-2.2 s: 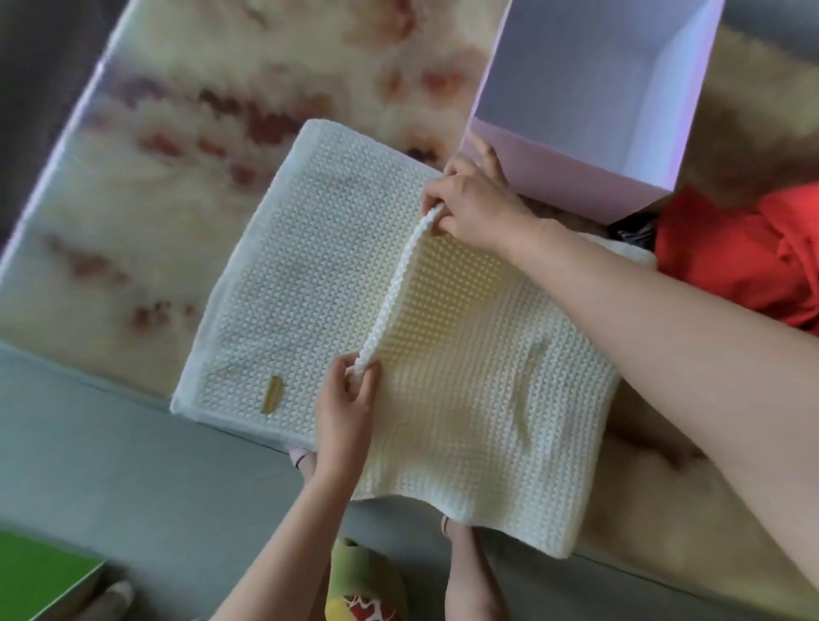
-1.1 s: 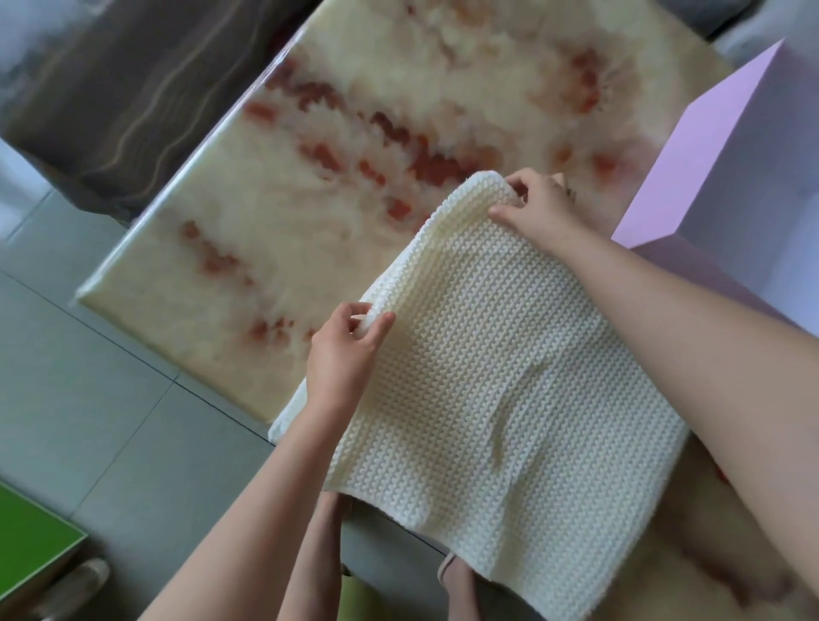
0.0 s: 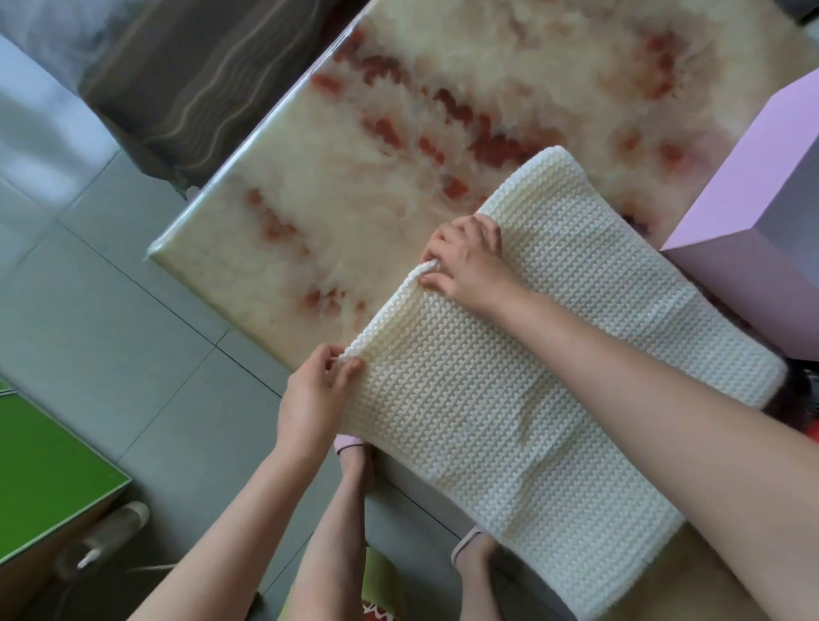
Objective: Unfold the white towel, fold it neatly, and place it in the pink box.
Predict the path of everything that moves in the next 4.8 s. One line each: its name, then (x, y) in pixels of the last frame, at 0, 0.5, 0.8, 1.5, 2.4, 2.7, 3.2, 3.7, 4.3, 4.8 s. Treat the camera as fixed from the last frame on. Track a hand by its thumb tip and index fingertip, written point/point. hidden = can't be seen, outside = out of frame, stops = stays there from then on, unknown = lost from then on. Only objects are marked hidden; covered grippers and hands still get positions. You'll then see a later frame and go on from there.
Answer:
white knitted towel: (544, 384) (561, 360) (547, 368) (544, 359) (559, 374) (559, 375) (558, 370) (559, 377) (591, 386) (548, 380)
left hand: (358, 354)/(352, 355) (364, 380)/(328, 364) (338, 382)/(332, 377) (472, 446)/(486, 387) (620, 485)/(652, 426) (628, 539)/(647, 464) (665, 600)/(648, 518) (601, 567)/(638, 515) (608, 580)/(609, 539) (479, 482)/(466, 447)
right hand: (419, 273)/(423, 256) (438, 458)/(465, 413) (469, 521)/(472, 487) (537, 588)/(523, 555) (687, 470)/(702, 467) (699, 438)/(709, 427) (734, 417)/(728, 412) (747, 396)/(758, 390) (786, 385)/(804, 382) (697, 244)/(750, 202)

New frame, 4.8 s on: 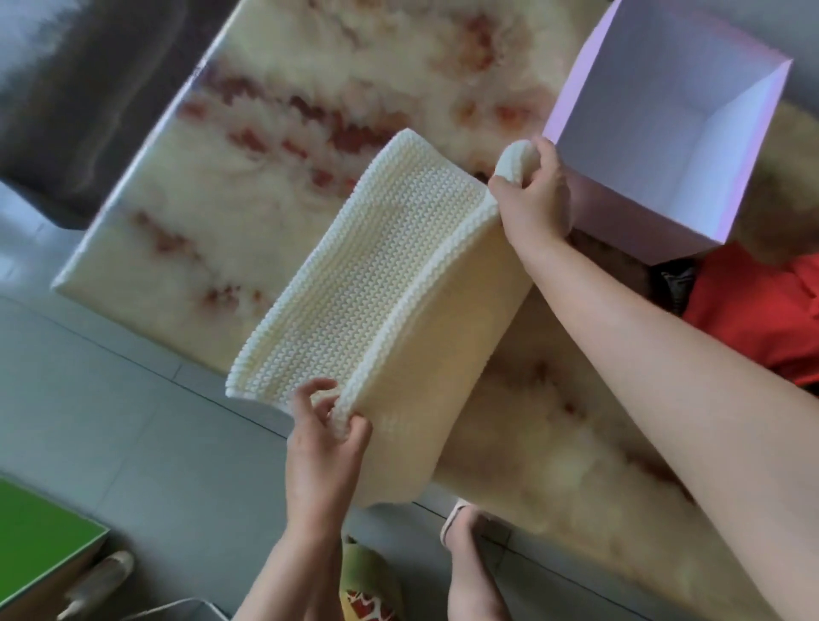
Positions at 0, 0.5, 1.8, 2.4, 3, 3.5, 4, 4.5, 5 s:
white knitted towel: (403, 314) (366, 287) (371, 281) (385, 275) (377, 284) (373, 291) (395, 248) (431, 205) (442, 210)
left hand: (360, 414)/(339, 383) (271, 334)/(259, 324) (357, 341)/(339, 283) (368, 266)/(379, 212) (332, 270)/(295, 219) (276, 361)/(280, 297) (326, 207)/(339, 155) (388, 181)/(386, 119) (415, 219)/(417, 175)
right hand: (502, 175)/(536, 133) (377, 140)/(408, 111) (391, 212)/(413, 161) (348, 375)/(392, 313) (358, 396)/(438, 345) (358, 430)/(425, 368) (486, 289)/(476, 275) (459, 234)/(490, 235) (490, 246)/(519, 237)

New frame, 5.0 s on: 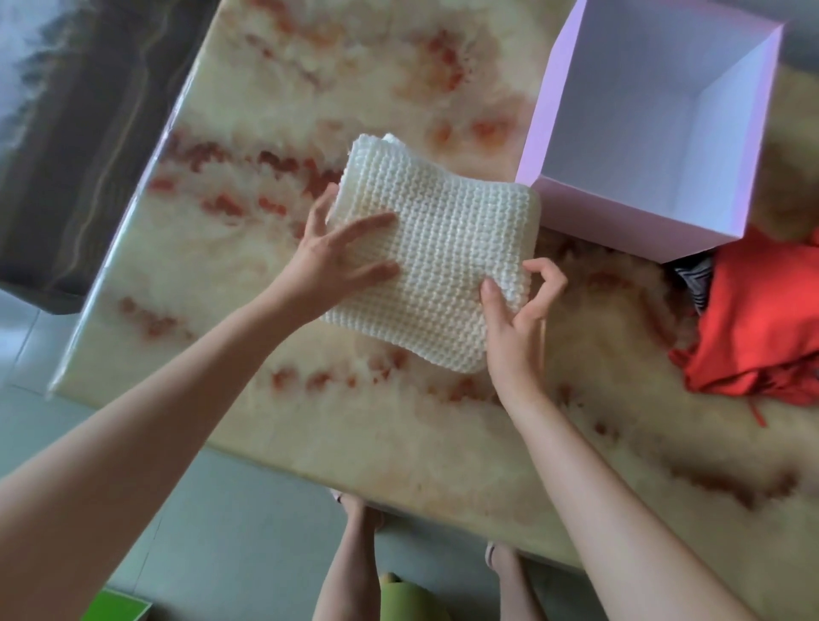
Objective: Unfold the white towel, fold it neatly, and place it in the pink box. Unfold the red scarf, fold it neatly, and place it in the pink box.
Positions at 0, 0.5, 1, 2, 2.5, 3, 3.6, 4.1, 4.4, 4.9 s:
white knitted towel: (433, 256) (447, 314) (443, 322) (484, 343) outside (659, 106) (655, 113) (644, 116) stops
left hand: (406, 272)/(400, 223) (402, 310)/(414, 280) (408, 327)/(413, 295) (454, 363)/(444, 309) outside (645, 83)/(652, 46) (649, 146)/(648, 85) (673, 181)/(693, 142) (655, 347)/(672, 333) (666, 401)/(661, 404)
right hand: (490, 284)/(519, 272) (508, 346)/(518, 320) (494, 378)/(510, 310) (553, 395)/(565, 307) outside (714, 134)/(738, 80) (644, 159)/(706, 94) (746, 302)/(776, 278) (694, 404)/(707, 387) (681, 456)/(684, 457)

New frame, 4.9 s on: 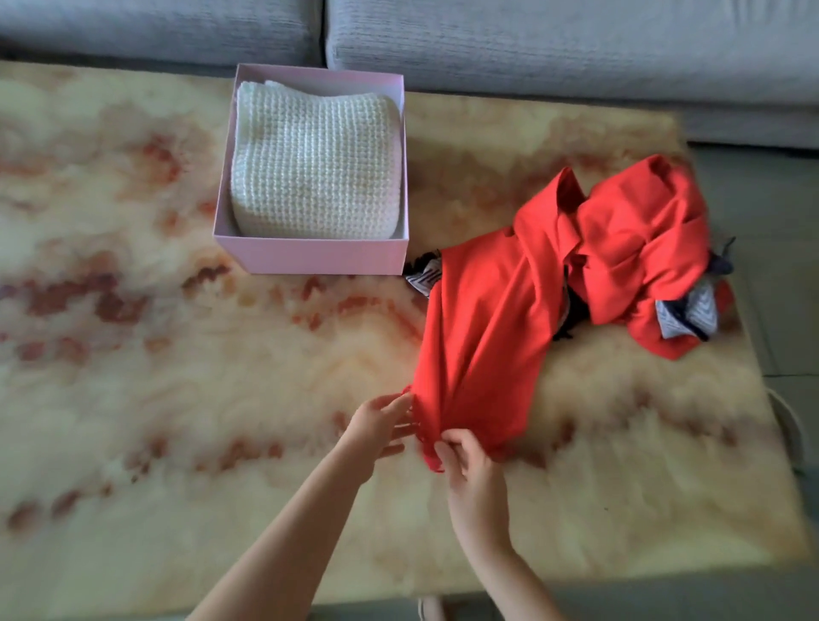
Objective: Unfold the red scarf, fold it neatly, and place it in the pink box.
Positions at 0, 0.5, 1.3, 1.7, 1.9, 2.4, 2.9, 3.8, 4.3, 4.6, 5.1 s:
red fringed scarf: (537, 288) (478, 316) (340, 376) (247, 412) (230, 393) (62, 472) outside outside outside outside (21, 411)
left hand: (413, 397)/(418, 400) (368, 433)/(376, 437) (158, 445)/(158, 438) (141, 451)/(110, 415) (130, 445)/(96, 415) (170, 506)/(174, 512) outside outside outside outside outside
right hand: (437, 444)/(435, 445) (362, 533)/(362, 536) (300, 587)/(307, 589) (180, 417)/(188, 357) (137, 422)/(167, 396) (10, 377)/outside outside outside outside outside outside

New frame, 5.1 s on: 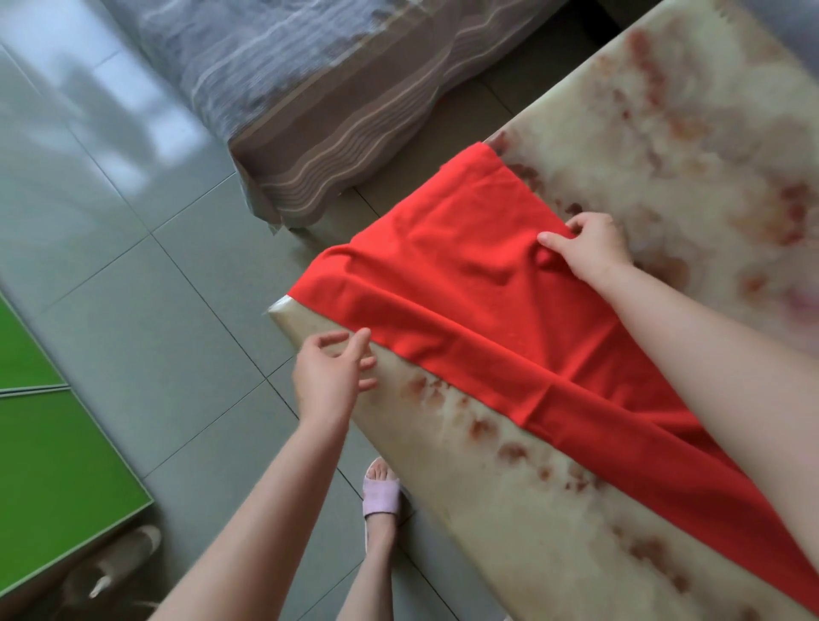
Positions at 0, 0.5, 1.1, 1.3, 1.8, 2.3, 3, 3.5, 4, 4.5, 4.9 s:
red fringed scarf: (537, 346) (570, 367) (564, 384) (574, 395) (589, 418) (595, 430) (622, 457) (654, 496) (685, 506) (713, 561) (742, 570)
left hand: (362, 325)/(347, 332) (432, 351)/(429, 348) (411, 404)/(392, 408) (433, 436)/(410, 438) (519, 483)/(511, 482) (539, 530)/(547, 552) (652, 598)/(652, 615) outside outside outside outside
right hand: (537, 234)/(554, 240) (585, 282)/(593, 281) (599, 286)/(612, 293) (630, 294)/(640, 296) (662, 347)/(672, 349) (729, 384)/(733, 381) (774, 474)/(775, 454) (801, 467)/(802, 476) outside outside outside

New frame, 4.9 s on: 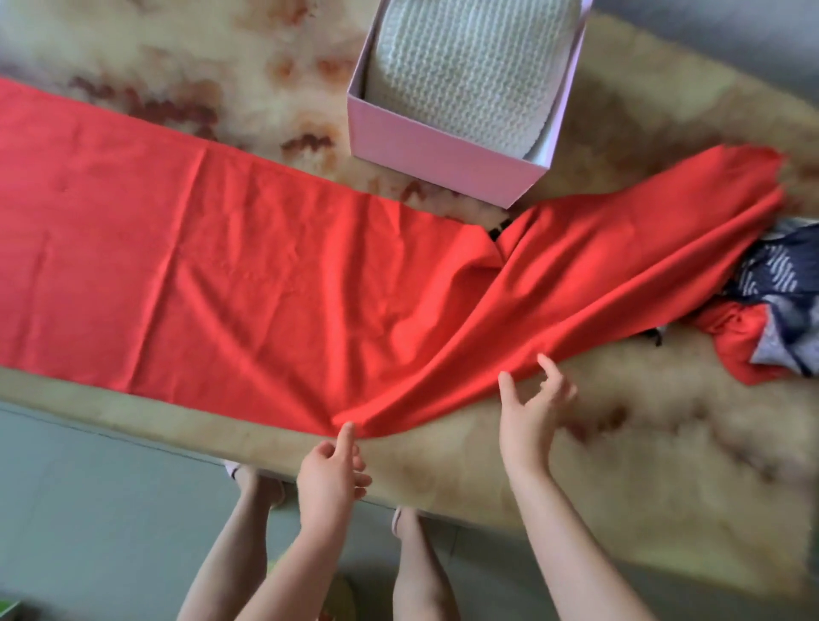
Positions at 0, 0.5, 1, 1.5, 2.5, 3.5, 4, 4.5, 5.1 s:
red fringed scarf: (371, 301) (462, 326) (499, 315) (521, 368) (562, 395) (631, 440) (655, 441) (681, 406) (621, 439)
left hand: (350, 424)/(357, 454) (466, 282)/(475, 263) (531, 268)/(532, 221) (570, 295)/(573, 261) (683, 319)/(676, 285) (736, 368)/(733, 328) (792, 396)/(779, 395) (769, 496)/(786, 513) (676, 417)/(659, 382)
right hand: (499, 377)/(535, 362) (549, 330)/(552, 339) (584, 350)/(584, 352) (589, 463)/(602, 464) (660, 417)/(670, 418) (712, 478)/(700, 468) (710, 443)/(721, 429) (755, 441)/(759, 429) (712, 434)/(728, 421)

